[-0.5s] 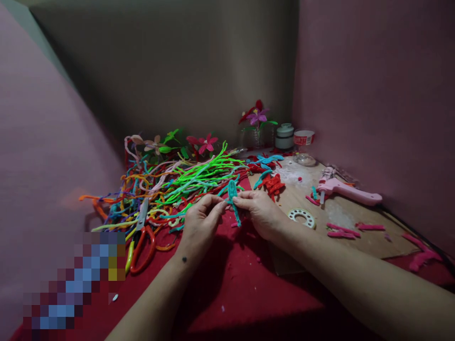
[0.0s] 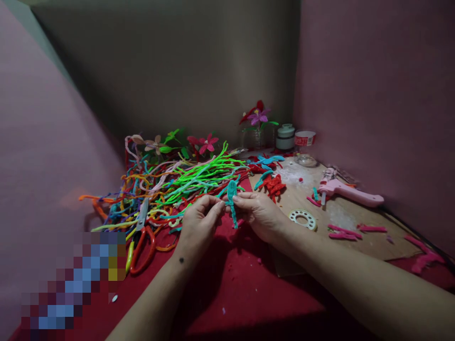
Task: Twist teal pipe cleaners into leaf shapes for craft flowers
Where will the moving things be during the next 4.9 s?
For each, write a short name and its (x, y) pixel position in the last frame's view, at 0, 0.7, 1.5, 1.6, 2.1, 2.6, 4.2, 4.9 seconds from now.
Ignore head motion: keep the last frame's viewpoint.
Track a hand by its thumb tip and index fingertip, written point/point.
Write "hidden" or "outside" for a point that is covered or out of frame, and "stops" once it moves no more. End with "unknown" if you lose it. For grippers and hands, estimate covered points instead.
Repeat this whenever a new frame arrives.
teal pipe cleaner leaf: (232, 199) (233, 198) (227, 208) (228, 208) (236, 198) (241, 192) (237, 199) (239, 194)
scissors with red and yellow handles: (141, 232) (141, 232) (141, 232) (141, 232) (141, 232) (141, 232) hidden (205, 230)
left hand: (226, 204)/(225, 211) (229, 204)/(226, 210) (232, 208)/(228, 214) (232, 207)/(228, 214) (216, 199)/(215, 198) (246, 213)/(243, 219) unknown
right hand: (232, 199)/(233, 206) (229, 203)/(232, 210) (229, 220)/(230, 224) (230, 220)/(232, 224) (230, 203)/(236, 208) (235, 196)/(241, 201) (235, 202)/(241, 202) (239, 194)/(244, 195)

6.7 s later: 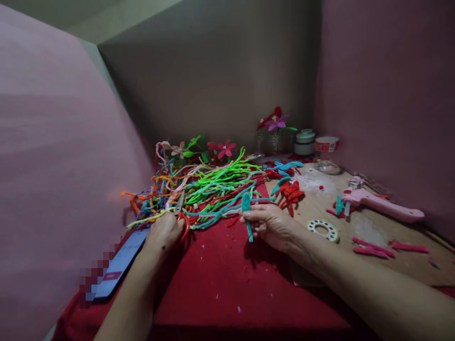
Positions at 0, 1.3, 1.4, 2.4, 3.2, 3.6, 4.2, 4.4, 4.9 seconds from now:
teal pipe cleaner leaf: (247, 210) (251, 214) (248, 211) (247, 215) (250, 204) (251, 204) (238, 185) (265, 173) (275, 170)
right hand: (242, 215)/(245, 216) (245, 215)/(247, 220) (245, 215)/(248, 222) (243, 215)/(250, 221) (254, 194)/(258, 196) (252, 200)/(251, 205) (246, 209)/(242, 218) (235, 232)/(232, 237) (239, 223)/(235, 226)

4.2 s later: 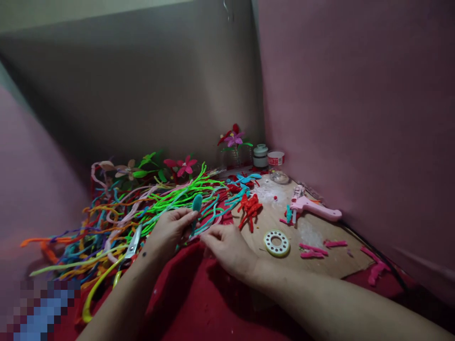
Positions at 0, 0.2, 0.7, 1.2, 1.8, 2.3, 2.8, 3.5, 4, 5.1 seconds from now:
teal pipe cleaner leaf: (196, 210) (225, 192) (237, 187) hidden hidden hidden hidden hidden hidden hidden
long teal pipe cleaner: hidden hidden hidden (200, 228) (192, 231) (200, 224) (192, 226) (186, 227) (182, 231) (192, 261)
left hand: (203, 214)/(199, 225) (226, 199)/(220, 208) (238, 192)/(235, 196) unknown
right hand: (204, 237)/(200, 249) (192, 269)/(190, 274) (197, 256)/(194, 260) (195, 277)/(199, 285) (199, 253)/(199, 265) (209, 219)/(204, 222) (213, 215)/(210, 220) (233, 190)/(219, 195) (229, 197)/(219, 198) (217, 212)/(216, 207)

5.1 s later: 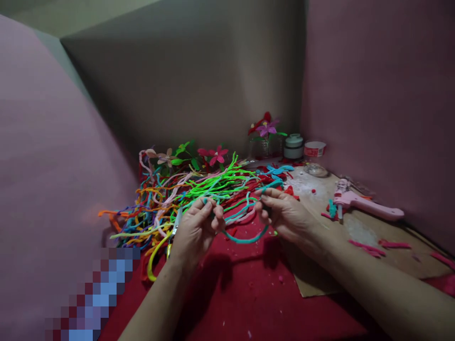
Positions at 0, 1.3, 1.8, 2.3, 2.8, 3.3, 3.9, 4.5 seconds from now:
long teal pipe cleaner: (243, 241) (230, 220) (226, 240) (225, 238) (226, 242) (222, 237) (223, 208) (224, 210)
left hand: (213, 205)/(215, 206) (200, 197)/(204, 200) (203, 201)/(202, 202) (205, 200)/(208, 202) (203, 199)/(207, 201) (202, 197)/(206, 198) (237, 220)/(245, 217) (233, 214)/(241, 216)
right hand: (261, 198)/(259, 194) (243, 229)/(244, 239) (237, 231)/(229, 254) (228, 245)/(237, 263) (232, 238)/(228, 263) (230, 246)/(229, 261) (237, 230)/(240, 245) (236, 229)/(241, 236)

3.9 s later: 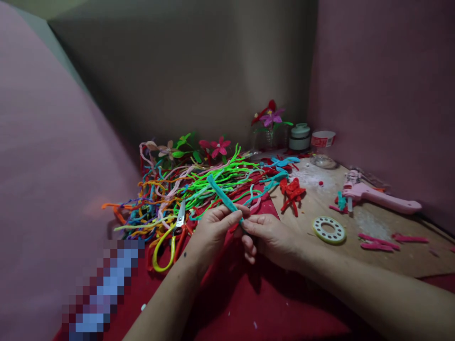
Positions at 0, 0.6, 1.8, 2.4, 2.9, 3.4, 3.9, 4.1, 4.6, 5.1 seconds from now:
long teal pipe cleaner: (227, 200) (228, 202) (227, 198) (227, 200) (223, 203) (228, 204) (233, 211) (235, 213) (254, 190) (254, 192)
left hand: (241, 212)/(249, 210) (237, 206)/(245, 209) (243, 212)/(245, 212) (244, 212)/(235, 224) (250, 217)/(242, 228) (245, 211)/(237, 223) (240, 204)/(230, 215) (245, 207)/(233, 217) (260, 219)/(255, 228) (262, 223)/(252, 234)
right hand: (241, 222)/(244, 238) (240, 222)/(246, 229) (242, 224)/(243, 228) (242, 231)/(247, 234) (244, 230)/(248, 232) (246, 229)/(249, 235) (244, 231)/(246, 236) (244, 230)/(245, 235) (252, 205)/(258, 207) (252, 209)/(256, 208)

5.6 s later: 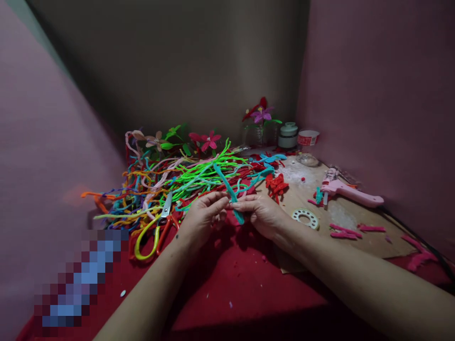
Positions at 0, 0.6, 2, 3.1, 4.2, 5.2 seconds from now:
long teal pipe cleaner: (230, 193) (229, 196) (220, 218) (233, 209) (228, 220) (235, 213)
left hand: (230, 201)/(229, 199) (233, 208)/(232, 207) (230, 217)/(228, 217) (231, 214)/(232, 214) (233, 217)/(228, 218) (231, 208)/(229, 211)
right hand: (233, 206)/(237, 207) (236, 212)/(241, 211) (233, 219)/(237, 221) (238, 215)/(240, 222) (235, 220)/(233, 227) (233, 221)/(237, 231)

